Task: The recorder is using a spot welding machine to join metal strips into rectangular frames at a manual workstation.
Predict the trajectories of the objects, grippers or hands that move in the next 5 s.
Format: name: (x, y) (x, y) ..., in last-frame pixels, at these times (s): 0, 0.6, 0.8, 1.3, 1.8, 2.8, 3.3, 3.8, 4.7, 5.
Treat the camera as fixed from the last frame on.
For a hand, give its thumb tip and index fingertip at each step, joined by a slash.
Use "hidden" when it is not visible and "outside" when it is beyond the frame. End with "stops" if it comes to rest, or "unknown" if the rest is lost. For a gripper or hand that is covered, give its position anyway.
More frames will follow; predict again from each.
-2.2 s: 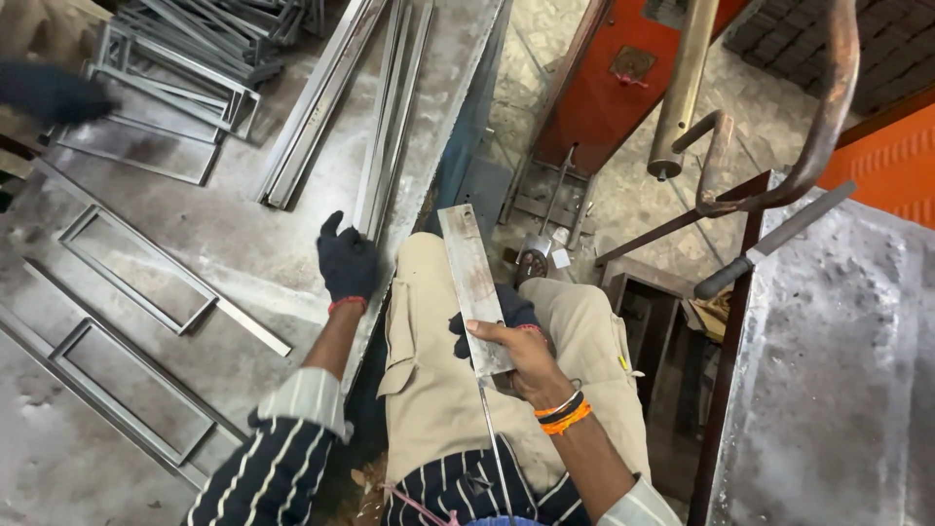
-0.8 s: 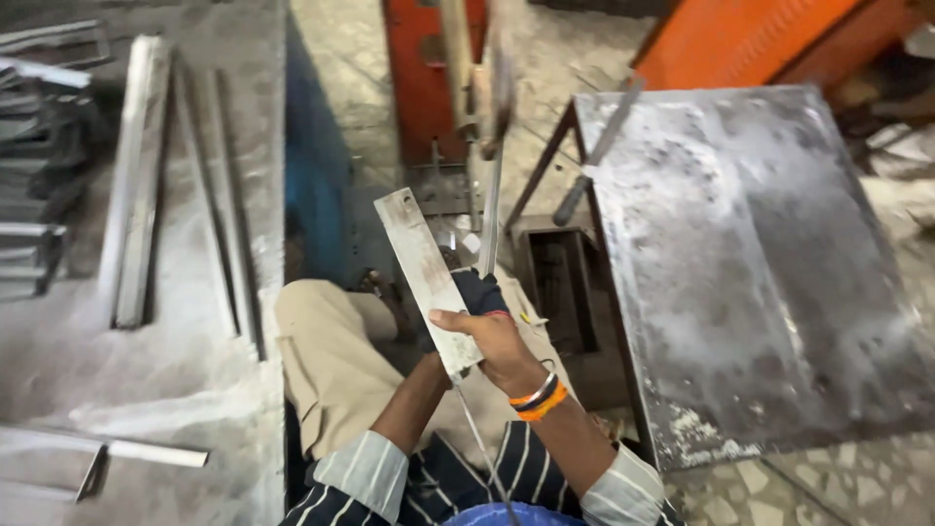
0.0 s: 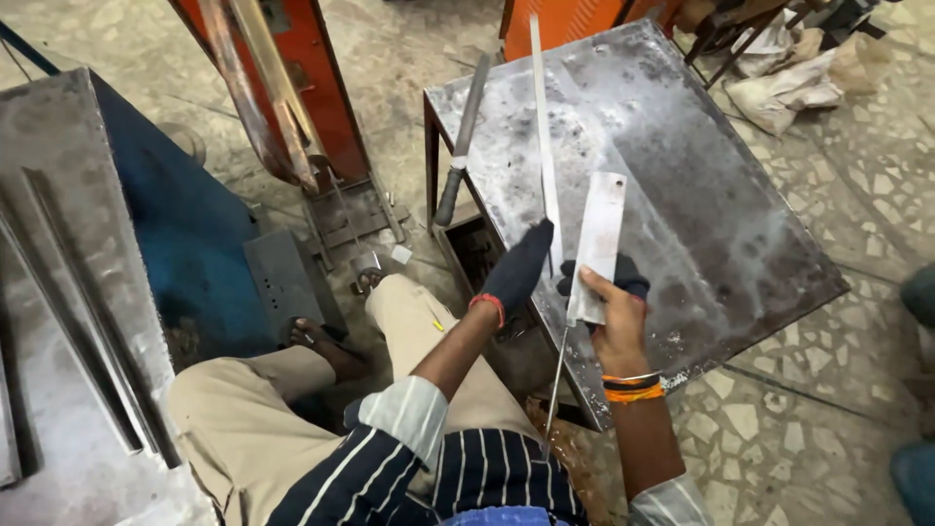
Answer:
flat metal gauge plate with thin rod: (598, 248) (403, 301) (358, 332) (349, 355) (328, 360) (251, 232) (320, 253) (331, 261) (299, 277) (293, 281)
long metal strip: (545, 146) (617, 143) stops
long metal strip: (99, 314) (99, 314) (99, 314) (66, 318) (65, 335) (227, 267) (313, 280) (329, 285) (293, 297) (282, 304)
left hand: (542, 248)/(548, 224) (290, 287)/(303, 287) (170, 356)/(177, 360) (145, 417)/(137, 429) (138, 401)/(129, 404) (272, 335)/(300, 344) (272, 295)/(297, 294) (305, 233)/(327, 238) (258, 243)/(295, 247) (244, 247)/(280, 241)
right hand: (584, 272)/(583, 257) (406, 323)/(399, 313) (366, 348)/(361, 346) (357, 372)/(352, 370) (333, 378)/(327, 373) (271, 281)/(296, 286) (328, 284)/(367, 307) (332, 286)/(354, 282) (332, 302)/(320, 309) (329, 302)/(313, 334)

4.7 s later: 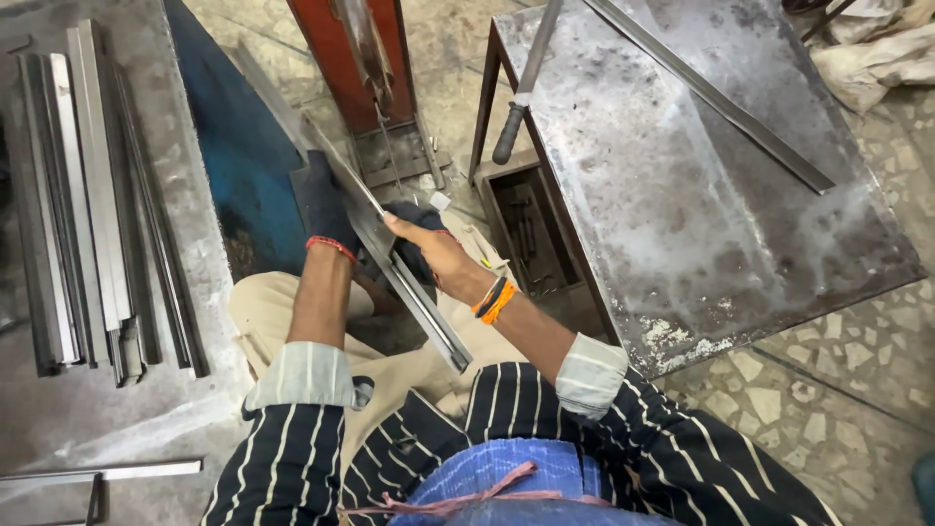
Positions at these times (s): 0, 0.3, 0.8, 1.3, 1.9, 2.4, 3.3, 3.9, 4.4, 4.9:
flat metal gauge plate with thin rod: (355, 190) (349, 192) (313, 219) (257, 302) (303, 274) (304, 265) (277, 237) (319, 202) (398, 169) (435, 135)
long metal strip: (351, 207) (341, 212) (322, 235) (261, 329) (308, 306) (310, 296) (273, 271) (323, 237) (391, 199) (435, 175)
rectangular metal frame with long rail: (37, 501) (37, 501) (37, 501) outside outside (21, 474) (136, 235) (248, 225) (314, 183) (367, 139)
left hand: (314, 151)/(347, 162) (302, 152)/(333, 154) (257, 195)/(272, 187) (81, 428)/(23, 473) (134, 424)/(75, 450) (92, 431)/(101, 421) (19, 193)/(2, 177) (212, 174)/(174, 149) (316, 233)/(250, 162) (354, 185)/(308, 105)
right hand: (394, 215)/(378, 223) (391, 216)/(369, 246) (365, 238)/(358, 267) (317, 312)/(298, 361) (357, 297)/(353, 294) (365, 288)/(358, 298) (348, 292)/(346, 310) (379, 264)/(362, 274) (457, 271)/(428, 286) (471, 233)/(456, 258)

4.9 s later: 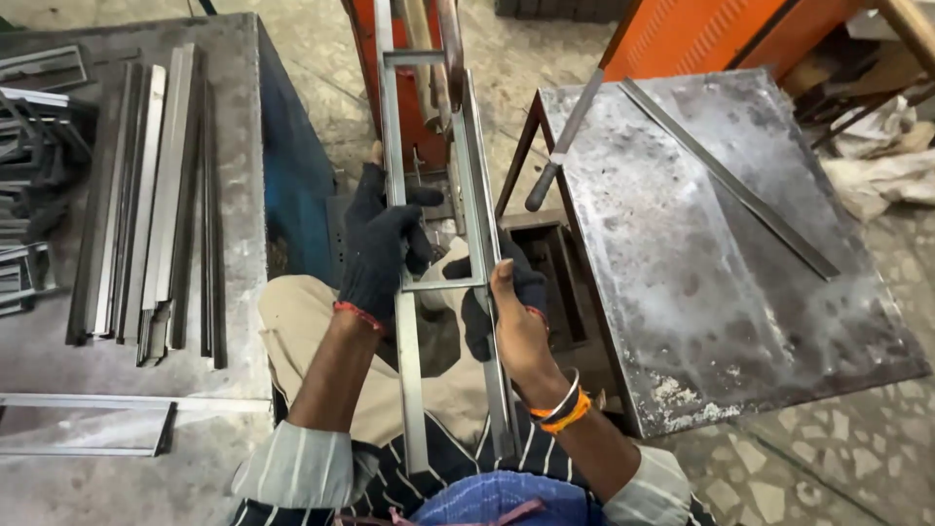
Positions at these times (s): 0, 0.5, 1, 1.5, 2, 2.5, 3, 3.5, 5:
flat metal gauge plate with thin rod: (484, 178) (484, 230) (477, 154) (476, 133) (469, 97) (469, 153) (447, 239) (438, 254) (245, 299)
long metal strip: (479, 212) (480, 239) (469, 161) (467, 132) (455, 104) (453, 151) (436, 259) (424, 277) outside
rectangular metal frame with long rail: (435, 171) (439, 195) (424, 118) (423, 85) (414, 52) (410, 107) (395, 223) (391, 236) outside
left hand: (408, 211)/(381, 141) (420, 239)/(389, 173) (409, 156)/(401, 121) (408, 121)/(415, 107) (412, 90)/(413, 84) (414, 142)/(416, 141) (380, 254)/(386, 223) (364, 268)/(375, 258) (125, 425)/(111, 420)
right hand: (504, 267)/(487, 289) (498, 320)/(476, 348) (492, 226)/(471, 252) (481, 180)/(474, 160) (471, 151)/(469, 139) (467, 220)/(470, 188) (422, 344)/(418, 308) (412, 356)/(410, 350) (272, 362)/(261, 341)

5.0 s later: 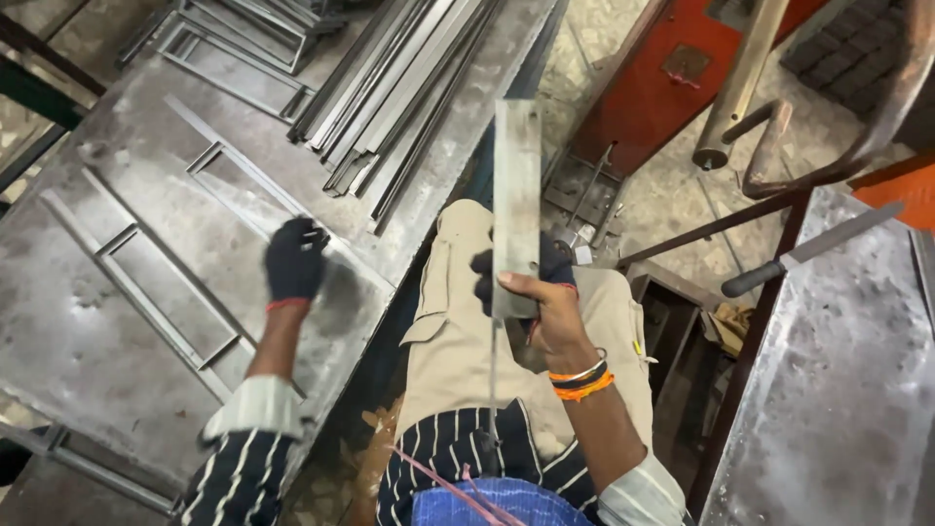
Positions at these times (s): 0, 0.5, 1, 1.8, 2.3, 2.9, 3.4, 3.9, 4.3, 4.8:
flat metal gauge plate with thin rod: (516, 207) (555, 249) (542, 255) (594, 226) (603, 190) (633, 164) (525, 211) (515, 225) (549, 226) (560, 221)
rectangular metal frame with long rail: (251, 197) (251, 197) (251, 197) (251, 197) (251, 197) (251, 197) (251, 197) (251, 197) (261, 204) (279, 209)
long metal strip: hidden (432, 111) (452, 101) (568, 131) (596, 118) (611, 197) (514, 232) (508, 248) (544, 248) (551, 246)
left hand: (320, 232)/(313, 221) (394, 202)/(388, 199) (416, 213)/(411, 213) (564, 202)/(564, 197) (575, 206)/(576, 230) (575, 224)/(586, 218) (491, 155)/(513, 180) (423, 159)/(429, 182) (331, 216)/(336, 216) (333, 167)/(337, 162)
right hand: (505, 276)/(498, 249) (542, 289)/(540, 266) (532, 298)/(525, 283) (593, 255)/(607, 247) (596, 245)/(587, 240) (618, 217)/(600, 231) (559, 280)/(531, 295) (561, 279)/(515, 306) (586, 280)/(564, 301) (591, 279)/(550, 299)

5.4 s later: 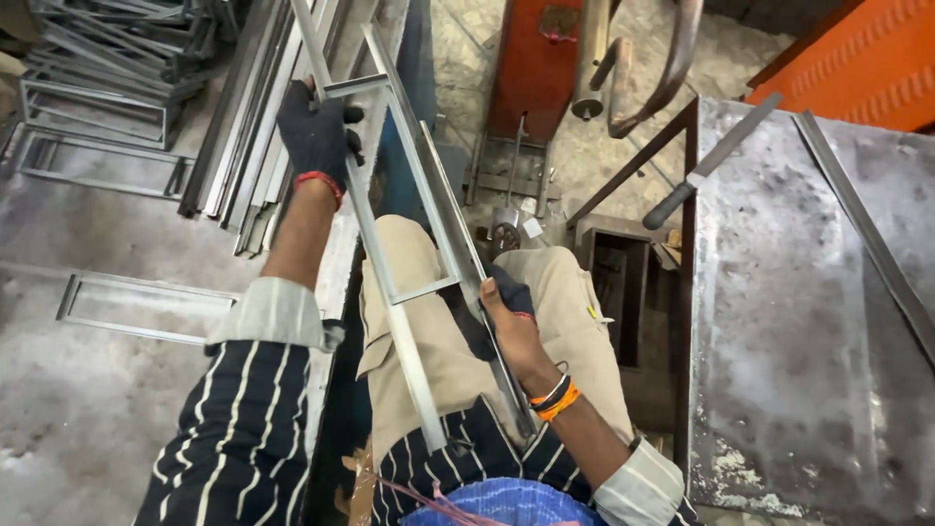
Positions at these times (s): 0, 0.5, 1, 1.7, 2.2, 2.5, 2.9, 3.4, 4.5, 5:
flat metal gauge plate with thin rod: (454, 205) (481, 196) (584, 181) (668, 188) (622, 238) (663, 163) (660, 174) (657, 88) (640, 228) (619, 260)
rectangular metal frame with long rail: (390, 190) (444, 201) (564, 181) (703, 185) (641, 194) (701, 111) (684, 100) (668, 11) (673, 227) (639, 261)
long metal strip: (450, 237) (489, 230) (623, 227) (754, 248) (689, 254) (752, 166) (723, 158) (701, 72) (724, 294) (684, 329)
left hand: (336, 104)/(320, 71) (384, 113)/(379, 80) (504, 188)/(476, 135) (585, 190)/(567, 120) (572, 217)/(555, 151) (579, 179)/(566, 125) (588, 168)/(594, 160) (601, 79)/(601, 73) (551, 262)/(549, 209) (533, 294)/(537, 251)
right hand: (488, 279)/(476, 295) (508, 274)/(488, 264) (592, 285)/(562, 296) (647, 289)/(615, 293) (608, 330)/(570, 320) (648, 246)/(627, 216) (641, 247)/(618, 236) (640, 149)/(617, 165) (610, 337)/(590, 307) (590, 376)/(577, 334)

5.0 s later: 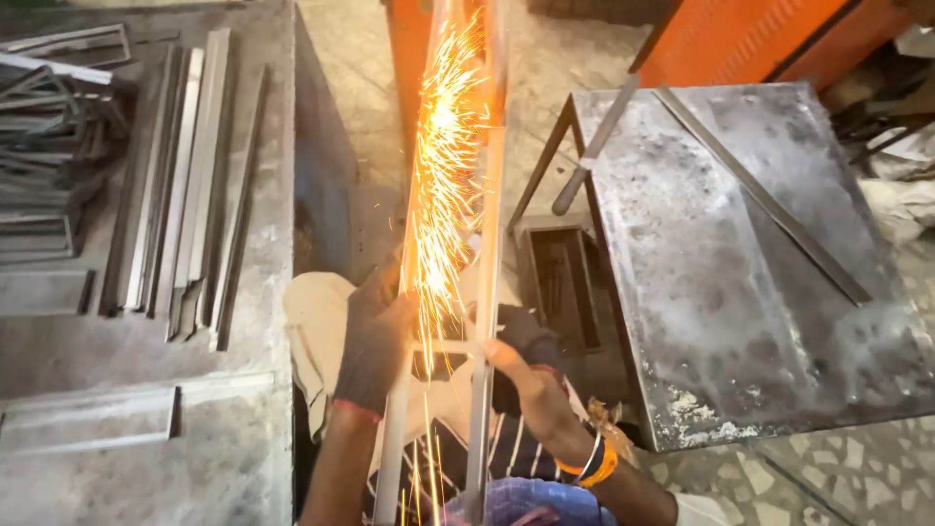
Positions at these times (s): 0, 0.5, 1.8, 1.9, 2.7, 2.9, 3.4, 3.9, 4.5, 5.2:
flat metal gauge plate with thin rod: (494, 234) (403, 169) (291, 314) (291, 315) (322, 292) (334, 287) (335, 282) (340, 284) (353, 273) (361, 190)
rectangular metal frame with long rail: (450, 219) (345, 171) outside outside outside outside outside hidden hidden hidden
long metal strip: (486, 263) (386, 194) (31, 477) (32, 482) outside outside outside hidden hidden hidden
long metal strip: hidden hidden hidden hidden hidden hidden (206, 191) (202, 192) (246, 206) (335, 158)
left hand: (424, 282)/(422, 244) (353, 224)/(338, 186) outside outside (231, 294)/(230, 298) (258, 292)/(247, 296) (247, 288)/(221, 279) (239, 293)/(207, 276) (248, 233)/(275, 228) (351, 215)/(364, 223)
right hand: (492, 343)/(479, 310) (396, 218)/(417, 247) (308, 338)/(298, 338) (307, 339)/(299, 339) (339, 322)/(325, 315) (351, 318)/(346, 325) (351, 314)/(341, 315) (357, 313)/(351, 319) (371, 315)/(363, 315) (369, 224)/(378, 222)

